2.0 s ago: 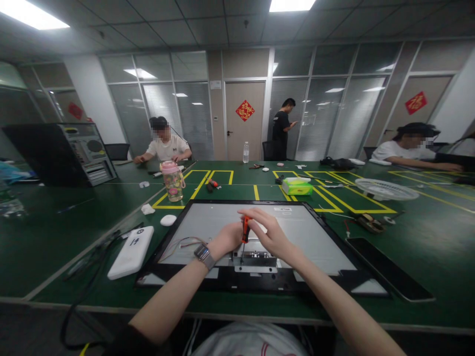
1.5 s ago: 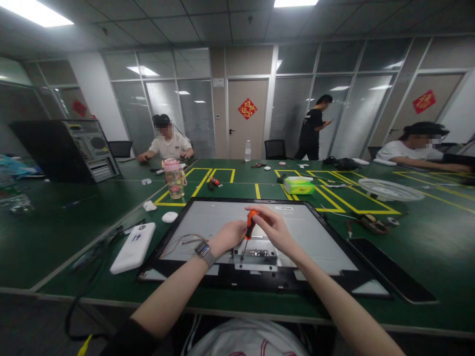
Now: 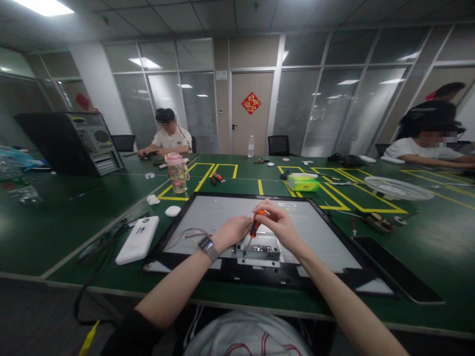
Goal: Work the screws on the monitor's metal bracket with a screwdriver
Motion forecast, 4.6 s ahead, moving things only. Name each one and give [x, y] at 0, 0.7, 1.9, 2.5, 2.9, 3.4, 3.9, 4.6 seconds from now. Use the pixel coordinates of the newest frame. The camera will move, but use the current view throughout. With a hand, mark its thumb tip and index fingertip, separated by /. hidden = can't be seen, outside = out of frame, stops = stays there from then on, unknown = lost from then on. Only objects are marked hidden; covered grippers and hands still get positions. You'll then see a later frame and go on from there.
right hand: [257, 215]/[253, 214] [263, 209]/[251, 208] [257, 214]/[248, 204] [255, 218]/[251, 213] [263, 211]/[256, 212] [261, 211]/[255, 210] [257, 216]/[252, 207] [257, 224]/[251, 221]

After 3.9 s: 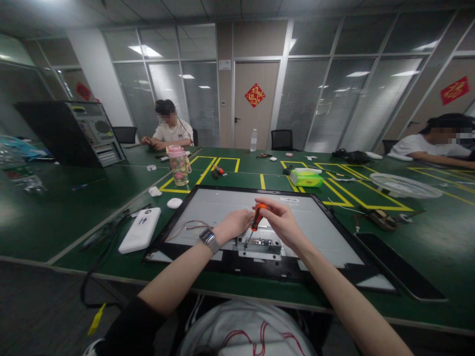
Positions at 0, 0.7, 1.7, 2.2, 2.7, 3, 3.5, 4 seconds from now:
right hand: [260, 210]/[254, 201] [260, 218]/[254, 215] [261, 217]/[257, 214] [260, 213]/[252, 206] [257, 215]/[255, 210] [256, 213]/[255, 202] [256, 215]/[254, 204] [260, 212]/[252, 197]

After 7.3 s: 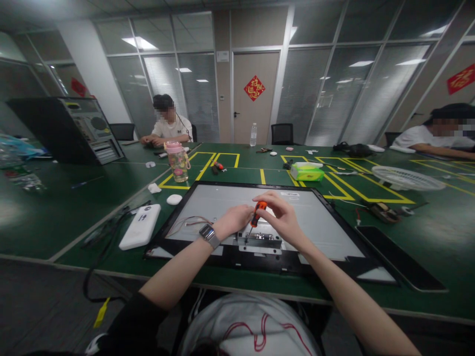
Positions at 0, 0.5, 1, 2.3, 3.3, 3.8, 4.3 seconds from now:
orange and black screwdriver: [255, 219] [254, 217] [254, 215] [269, 210] [271, 210] [272, 210] [277, 215]
right hand: [259, 209]/[251, 201] [260, 208]/[250, 198] [256, 211]/[251, 194] [264, 202]/[261, 194] [264, 200]/[263, 192] [264, 201]/[264, 194] [280, 197]/[278, 198]

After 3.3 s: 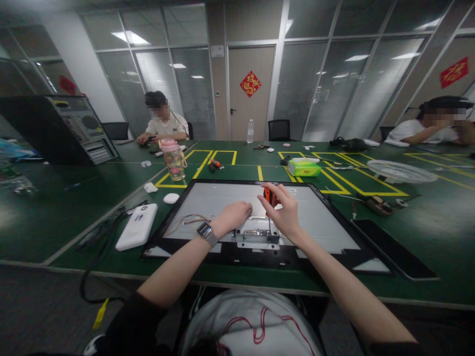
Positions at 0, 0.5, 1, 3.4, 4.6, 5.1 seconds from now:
right hand: [261, 197]/[260, 188] [261, 197]/[261, 190] [277, 193]/[275, 194] [271, 191]/[266, 199] [272, 190]/[268, 199] [267, 196]/[265, 195]

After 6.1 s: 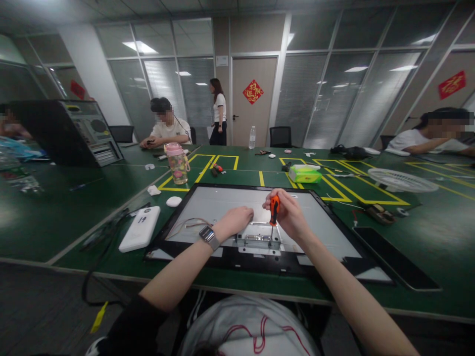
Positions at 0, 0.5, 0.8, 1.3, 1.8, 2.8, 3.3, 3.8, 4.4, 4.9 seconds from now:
right hand: [277, 192]/[272, 197] [276, 194]/[272, 198] [274, 200]/[271, 203] [273, 204]/[269, 208] [267, 201]/[264, 199] [270, 198]/[270, 200] [271, 198]/[270, 201] [273, 198]/[270, 203] [272, 199]/[269, 200] [272, 199]/[267, 200]

